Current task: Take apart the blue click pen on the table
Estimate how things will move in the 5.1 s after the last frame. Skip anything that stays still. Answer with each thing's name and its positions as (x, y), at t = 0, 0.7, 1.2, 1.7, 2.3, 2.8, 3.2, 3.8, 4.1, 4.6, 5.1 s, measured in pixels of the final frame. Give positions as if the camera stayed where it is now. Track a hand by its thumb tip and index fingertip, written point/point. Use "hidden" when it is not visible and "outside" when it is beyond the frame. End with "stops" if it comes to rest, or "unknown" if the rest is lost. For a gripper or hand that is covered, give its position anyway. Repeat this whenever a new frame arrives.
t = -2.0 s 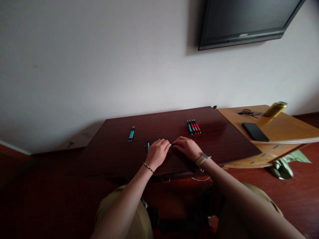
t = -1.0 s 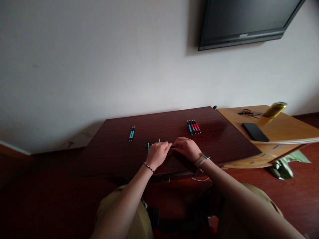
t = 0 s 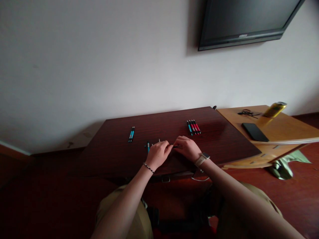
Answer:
black pen barrel: (175, 147) (175, 148) (176, 147) (175, 148) (176, 141) (172, 143) (169, 144) (167, 144) stops
left hand: (172, 146)/(169, 150) (171, 146)/(169, 150) (172, 146)/(168, 151) (171, 146)/(168, 151) (168, 146)/(163, 153) (159, 149)/(156, 155) (153, 151)/(150, 158) (152, 152)/(149, 159) (153, 151)/(150, 158) (163, 147)/(161, 149) (167, 146)/(170, 144)
right hand: (175, 148)/(176, 148) (175, 150)/(175, 149) (175, 148)/(175, 148) (174, 150)/(174, 149) (176, 145)/(174, 138) (173, 149)/(171, 140) (167, 149)/(168, 142) (166, 148)/(166, 141) (167, 148)/(166, 139) (170, 143)/(168, 140) (169, 145)/(171, 145)

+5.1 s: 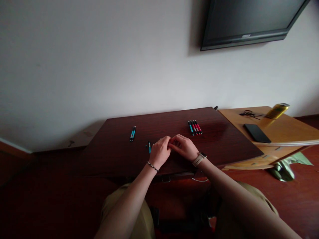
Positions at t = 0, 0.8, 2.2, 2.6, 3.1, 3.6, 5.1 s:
left hand: (168, 146)/(171, 144) (164, 146)/(166, 146) (166, 149)/(166, 150) (168, 149)/(167, 152) stops
right hand: (170, 145)/(172, 144) (176, 141)/(175, 141) (170, 148)/(169, 148) (170, 151)/(168, 151) stops

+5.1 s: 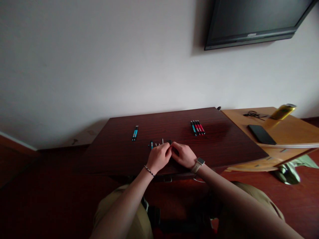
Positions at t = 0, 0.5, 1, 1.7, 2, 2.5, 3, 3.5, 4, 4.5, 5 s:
black pen barrel: (169, 141) (169, 141) (169, 141) (169, 141) (169, 141) (171, 142) (170, 140) (168, 143) (166, 144) (166, 152) (166, 149)
left hand: (170, 148)/(169, 153) (170, 148)/(169, 152) (170, 148)/(169, 152) (169, 149)/(169, 153) (169, 149)/(168, 153) (170, 150)/(169, 154) (169, 148)/(169, 152) (163, 137)/(172, 142) (165, 138)/(171, 144) (168, 148)/(165, 157) (167, 148)/(167, 155)
right hand: (172, 151)/(171, 151) (172, 152)/(171, 151) (171, 152)/(171, 151) (172, 152)/(171, 151) (173, 154)/(169, 137) (172, 151)/(170, 135) (173, 145)/(172, 129) (171, 148)/(169, 132) (169, 152)/(167, 134) (177, 142)/(175, 140) (173, 143)/(173, 143)

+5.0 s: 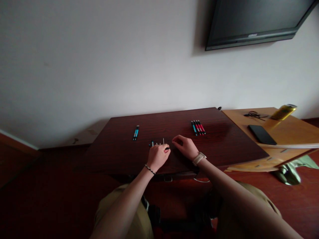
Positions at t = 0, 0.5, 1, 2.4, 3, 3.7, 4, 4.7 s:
right hand: (174, 143)/(173, 142) (171, 147)/(170, 146) (171, 149)/(169, 148) (171, 150)/(170, 150) (171, 150)/(170, 149) (170, 149)/(171, 150) (171, 148)/(172, 150) (173, 145)/(175, 149)

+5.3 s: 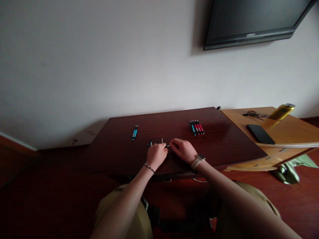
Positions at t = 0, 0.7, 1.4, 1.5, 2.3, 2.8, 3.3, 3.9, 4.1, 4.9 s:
black pen barrel: (167, 147) (166, 147) (171, 151) (171, 152) (165, 147) (167, 148) (169, 151) (174, 154) (174, 153) (167, 149)
left hand: (164, 148)/(165, 151) (165, 148)/(165, 150) (170, 152)/(170, 154) (170, 152)/(170, 154) (164, 148)/(165, 149) (167, 148)/(166, 150) (170, 149)/(168, 151) (172, 154)/(172, 156) (171, 153)/(171, 156) (167, 149)/(166, 151)
right hand: (171, 145)/(171, 146) (169, 148)/(168, 150) (171, 144)/(176, 151) (171, 143)/(176, 150) (168, 149)/(167, 148) (169, 148)/(171, 152) (170, 147)/(173, 152) (172, 144)/(172, 147) (172, 143)/(173, 148) (170, 148)/(169, 151)

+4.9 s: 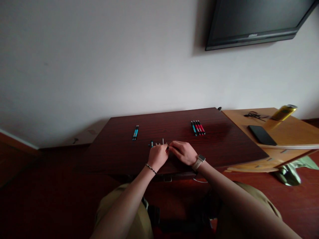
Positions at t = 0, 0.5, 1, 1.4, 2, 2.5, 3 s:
black pen barrel: (167, 149) (170, 151) (175, 154) (178, 159) (169, 152) (163, 150) (162, 149)
left hand: (168, 149)/(167, 151) (170, 150)/(170, 151) (173, 154)/(173, 156) (174, 159)/(173, 163) (169, 153)/(167, 158) (164, 151)/(163, 150) (162, 151)/(163, 149)
right hand: (171, 148)/(170, 151) (171, 147)/(176, 153) (172, 144)/(177, 151) (172, 145)/(172, 145) (168, 146)/(167, 141) (168, 146)/(168, 145) (169, 147)/(169, 145)

